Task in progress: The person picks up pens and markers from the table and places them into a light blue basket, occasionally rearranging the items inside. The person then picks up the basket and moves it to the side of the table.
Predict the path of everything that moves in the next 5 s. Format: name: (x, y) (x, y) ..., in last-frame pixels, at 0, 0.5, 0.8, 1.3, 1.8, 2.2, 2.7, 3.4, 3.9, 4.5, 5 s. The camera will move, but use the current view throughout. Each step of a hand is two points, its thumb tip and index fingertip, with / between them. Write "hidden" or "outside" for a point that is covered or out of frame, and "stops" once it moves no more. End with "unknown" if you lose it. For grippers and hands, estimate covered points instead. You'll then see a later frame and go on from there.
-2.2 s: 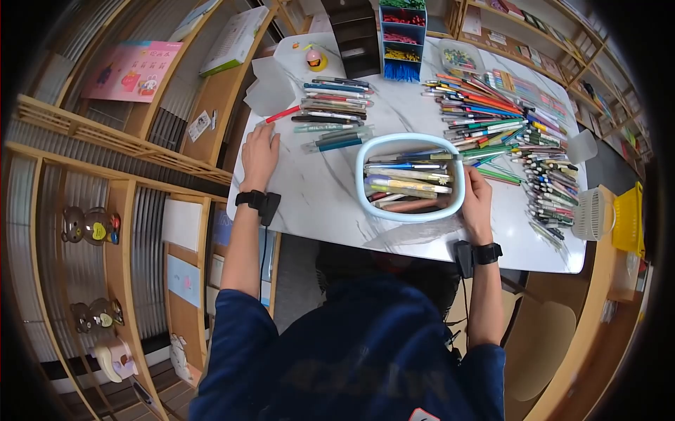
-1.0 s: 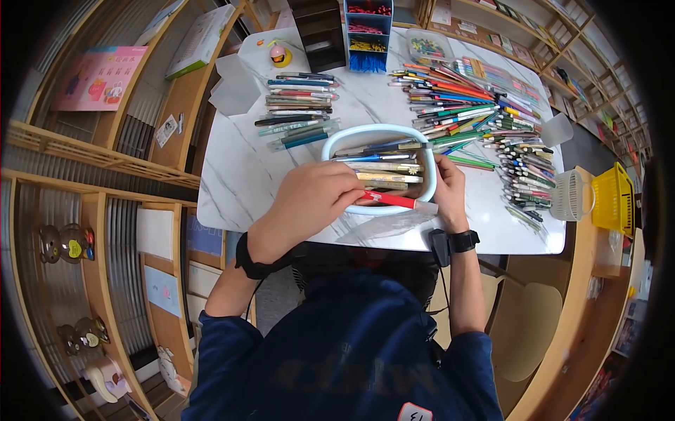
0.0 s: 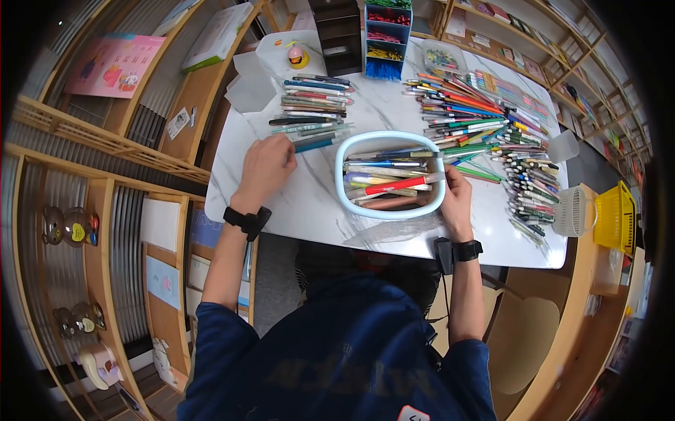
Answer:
light blue basket: (390, 175) (390, 175) (390, 175) (390, 175) (390, 175) (393, 174) (371, 170) (396, 178) stops
red pen: (395, 185) (395, 185) (395, 185) (395, 185) (399, 199) stops
teal pen: (311, 146) (313, 152) (303, 145) (396, 179) (398, 191) stops
gray pen: (315, 138) (315, 138) (315, 138) (315, 138) (315, 138) (315, 138) (315, 138) (315, 138) (317, 148) (416, 161) (402, 168)
left hand: (291, 158)/(289, 151) (300, 159)/(300, 150) (295, 153)/(292, 146) (387, 188)/(384, 176) (395, 206)/(391, 186) (391, 200)/(387, 184) (326, 137)/(334, 129) (329, 140)/(324, 123) (300, 158)/(298, 154) (388, 171)/(390, 159) (382, 163)/(382, 150)
right hand: (436, 171)/(430, 167) (436, 171)/(430, 168) (436, 171)/(430, 168) (437, 171)/(430, 168) (435, 170)/(430, 166) (436, 172)/(430, 167) (436, 169)/(431, 169) (432, 180)/(431, 165) stops

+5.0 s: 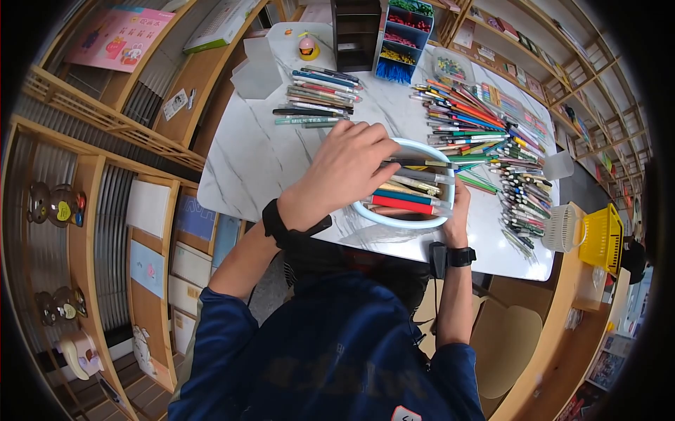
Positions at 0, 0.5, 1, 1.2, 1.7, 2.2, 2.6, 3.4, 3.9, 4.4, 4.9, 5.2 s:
red pen: (402, 205) (402, 205) (402, 205) (402, 205) (402, 205) (402, 205) (402, 205) (409, 188) (405, 187) (406, 185) (413, 182) (422, 161)
teal pen: (403, 197) (403, 197) (403, 197) (403, 197) (403, 197) (403, 197) (403, 197) (413, 179) (408, 174) (401, 208) (408, 188) (406, 169)
dark green pen: (321, 125) (321, 125) (332, 128) (328, 137) (407, 130) (425, 160) stops
left hand: (393, 168)/(393, 155) (389, 157)/(385, 148) (322, 139)/(324, 126) (319, 142)/(321, 130) (384, 148)/(388, 130) (401, 199)/(402, 184) (411, 216)/(415, 198) (404, 197)/(410, 173) (407, 185)/(411, 168) (406, 198)/(406, 181) (408, 196)/(415, 178) (418, 182)/(422, 164)

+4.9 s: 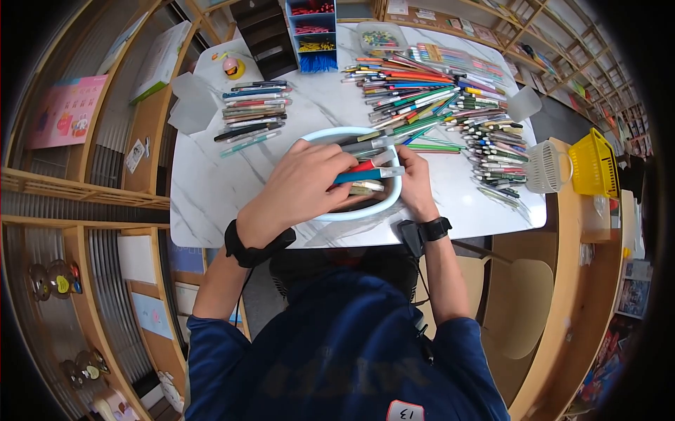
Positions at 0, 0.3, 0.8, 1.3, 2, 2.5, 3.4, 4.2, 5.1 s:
red pen: (359, 167) (359, 144) (336, 182) (355, 176) hidden hidden (347, 79) (414, 82) (370, 91)
teal pen: (354, 176) (344, 158) (348, 172) (349, 180) (354, 162) (354, 145) (345, 64) (424, 92) (394, 100)
gray pen: (359, 147) (359, 147) (359, 147) (359, 147) (358, 148) (367, 148) (357, 83) (426, 97) (406, 98)
left hand: (348, 186)/(352, 165) (349, 169)/(351, 149) (344, 186)/(346, 169) (340, 189)/(346, 168) (343, 173)/(344, 147) (350, 158)/(345, 146) (367, 66)/(371, 69) (411, 87)/(412, 73) (227, 159)/(226, 145)

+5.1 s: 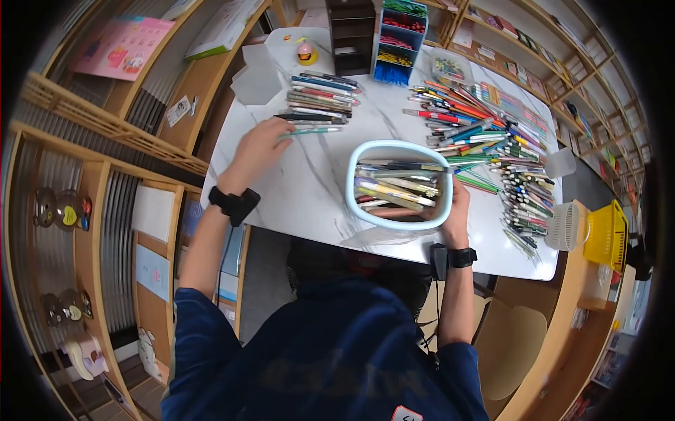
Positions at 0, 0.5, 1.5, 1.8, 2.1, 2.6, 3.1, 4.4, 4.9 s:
mint MILK TEA pen: (308, 132) (301, 147) (402, 203) (398, 204) stops
black pen: (303, 117) (303, 117) (303, 117) (303, 117) (303, 117) (303, 132) (394, 167) (390, 196) (390, 196)
silver patterned pen: (312, 123) (312, 123) (312, 123) (312, 123) (312, 123) (312, 123) (312, 123) (326, 129) (330, 120)
left hand: (288, 140)/(290, 127) (287, 152)/(286, 147) (391, 211)/(391, 198) (385, 200)/(388, 188) (298, 126)/(299, 113) (291, 136)/(289, 125) (378, 179)/(380, 161) (312, 129)/(310, 120) (308, 137)/(309, 131)

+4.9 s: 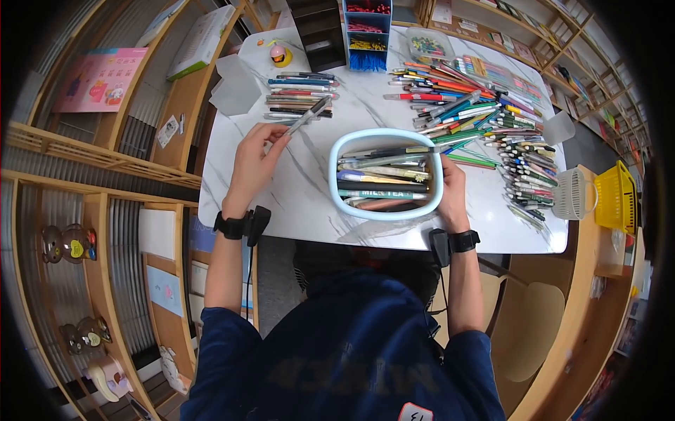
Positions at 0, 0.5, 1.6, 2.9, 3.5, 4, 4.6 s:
black pen: (382, 186) (382, 186) (378, 105) (400, 148) hidden hidden hidden
silver patterned pen: (305, 119) (395, 183) (386, 170) stops
left hand: (287, 139)/(287, 133) (369, 195)/(373, 184) (381, 113)/(377, 103) (381, 156)/(383, 153) (300, 124)/(301, 111) (274, 143)/(274, 126) (278, 136)/(283, 128)

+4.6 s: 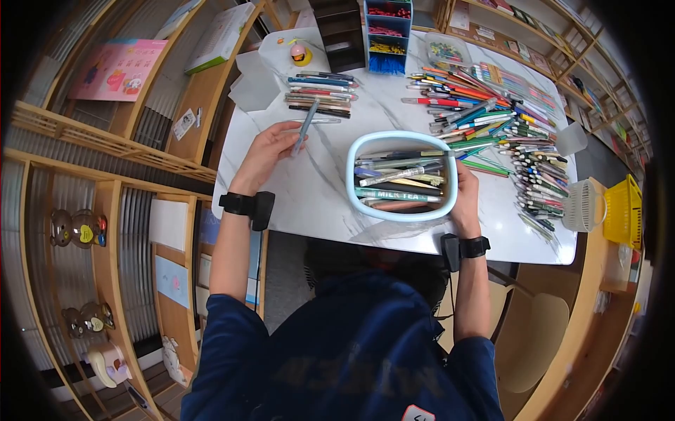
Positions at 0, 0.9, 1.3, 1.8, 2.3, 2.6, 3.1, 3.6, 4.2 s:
blue-gray pen: (306, 126) (433, 181) (414, 203) (411, 204) (411, 204) (411, 204) (411, 204) hidden hidden
white pen: (319, 121) (319, 121) (319, 121) (319, 121) (319, 121) (317, 121) (323, 106) (409, 203) (397, 200)
left hand: (297, 134)/(302, 126) (389, 196)/(399, 176) (393, 221)/(396, 206) (394, 237)/(406, 204) (379, 211)/(380, 195) (308, 129)/(309, 118) (304, 127)/(307, 118) (387, 206)/(389, 198) (339, 127)/(343, 118)

